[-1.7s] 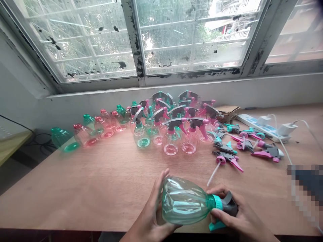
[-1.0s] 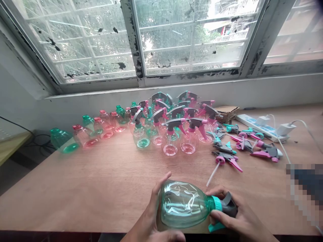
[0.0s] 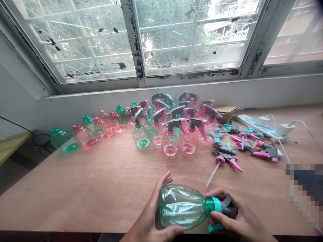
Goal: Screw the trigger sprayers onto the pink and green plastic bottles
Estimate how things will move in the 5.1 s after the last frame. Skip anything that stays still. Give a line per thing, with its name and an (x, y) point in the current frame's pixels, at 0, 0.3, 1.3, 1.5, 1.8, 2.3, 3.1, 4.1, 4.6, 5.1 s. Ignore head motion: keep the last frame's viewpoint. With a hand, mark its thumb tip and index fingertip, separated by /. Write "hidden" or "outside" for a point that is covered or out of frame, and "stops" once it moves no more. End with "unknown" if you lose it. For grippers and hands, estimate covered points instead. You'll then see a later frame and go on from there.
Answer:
green plastic bottle: (183, 206) (183, 204) (186, 200) (184, 201) (185, 202) (184, 200) (186, 198) hidden hidden (151, 197)
teal and grey trigger sprayer: (225, 208) (225, 207) (227, 205) (225, 206) (226, 206) (226, 206) (226, 207) hidden hidden (194, 207)
left hand: (181, 230)/(167, 176) (179, 223)/(173, 182) (178, 226)/(166, 177) (180, 224)/(165, 175) (181, 230)/(165, 175) (183, 228)/(167, 174) (184, 225)/(168, 180) unknown
right hand: (212, 212)/(207, 201) (212, 210)/(207, 200) (213, 208)/(209, 199) (213, 209)/(208, 200) (213, 210)/(207, 201) (213, 210)/(208, 200) (215, 201)/(211, 201) unknown

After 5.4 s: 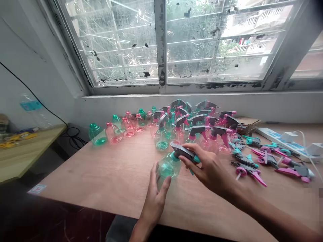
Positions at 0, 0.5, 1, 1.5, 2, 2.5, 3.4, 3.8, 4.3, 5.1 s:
green plastic bottle: (168, 169) (171, 151) (170, 150) (168, 150) (168, 147) stops
teal and grey trigger sprayer: (184, 153) (177, 133) (175, 131) (171, 132) (173, 129) stops
pink plastic bottle: (113, 133) (113, 133) (113, 133) (113, 134) (121, 157) (201, 200) (197, 187) (204, 187) (207, 198) (206, 193)
pink and grey trigger sprayer: (249, 173) (249, 173) (249, 173) (249, 173) (249, 172) (249, 171) (271, 183) (244, 189) (252, 206) (251, 209)
left hand: (168, 176)/(159, 161) (174, 183)/(168, 166) (167, 175)/(163, 161) (120, 124)/(110, 119) (130, 150)/(118, 142) (222, 219)/(198, 178) (196, 192)/(200, 174) (208, 200)/(208, 175) (215, 220)/(195, 169) (208, 208)/(193, 170)
right hand: (182, 158)/(180, 150) (174, 135)/(175, 129) (174, 128)/(175, 134) (171, 124)/(180, 138) (195, 134)/(193, 124) (250, 174)/(243, 165) (266, 183)/(267, 170) (248, 200)/(248, 176) (247, 199)/(239, 193) (243, 202)/(235, 198)

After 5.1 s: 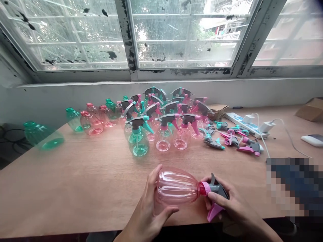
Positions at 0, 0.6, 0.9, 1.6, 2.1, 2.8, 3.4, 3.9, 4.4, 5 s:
pink plastic bottle: (177, 186) (181, 194) (183, 195) (182, 195) (183, 196) (184, 192) (182, 191) (182, 190) (184, 191) (182, 193)
left hand: (175, 206)/(160, 167) (176, 219)/(159, 170) (174, 215)/(163, 171) (182, 227)/(162, 169) (181, 225)/(163, 169) (176, 215)/(162, 170) (177, 216)/(163, 169) (175, 207)/(163, 168) (174, 211)/(162, 170) (179, 222)/(163, 171)

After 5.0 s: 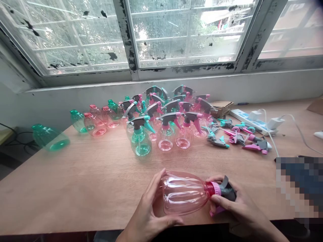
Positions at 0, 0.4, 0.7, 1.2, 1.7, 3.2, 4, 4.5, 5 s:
left hand: (181, 222)/(165, 170) (182, 225)/(163, 169) (176, 212)/(168, 174) (180, 219)/(172, 177) (171, 200)/(164, 172) (183, 213)/(164, 166) (180, 219)/(163, 169) (176, 211)/(164, 170) (175, 207)/(164, 169)

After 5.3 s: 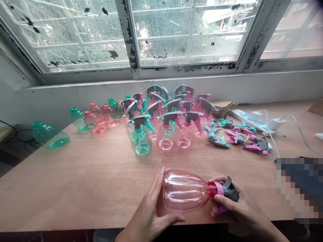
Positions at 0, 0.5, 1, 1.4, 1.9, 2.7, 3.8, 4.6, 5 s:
left hand: (179, 216)/(164, 168) (176, 207)/(165, 168) (180, 215)/(164, 167) (178, 212)/(165, 168) (182, 221)/(164, 169) (177, 210)/(165, 169) (180, 220)/(166, 170) stops

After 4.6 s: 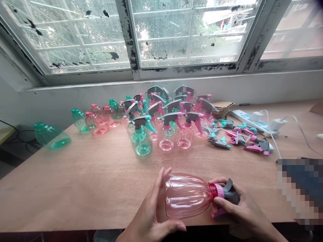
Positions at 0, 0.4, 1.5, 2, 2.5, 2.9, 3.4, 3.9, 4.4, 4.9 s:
left hand: (182, 224)/(165, 170) (182, 222)/(166, 169) (180, 218)/(167, 171) (175, 209)/(167, 171) (176, 213)/(167, 172) (178, 212)/(167, 171) (179, 218)/(166, 171) (182, 224)/(167, 171) (181, 223)/(168, 172) (177, 216)/(171, 176)

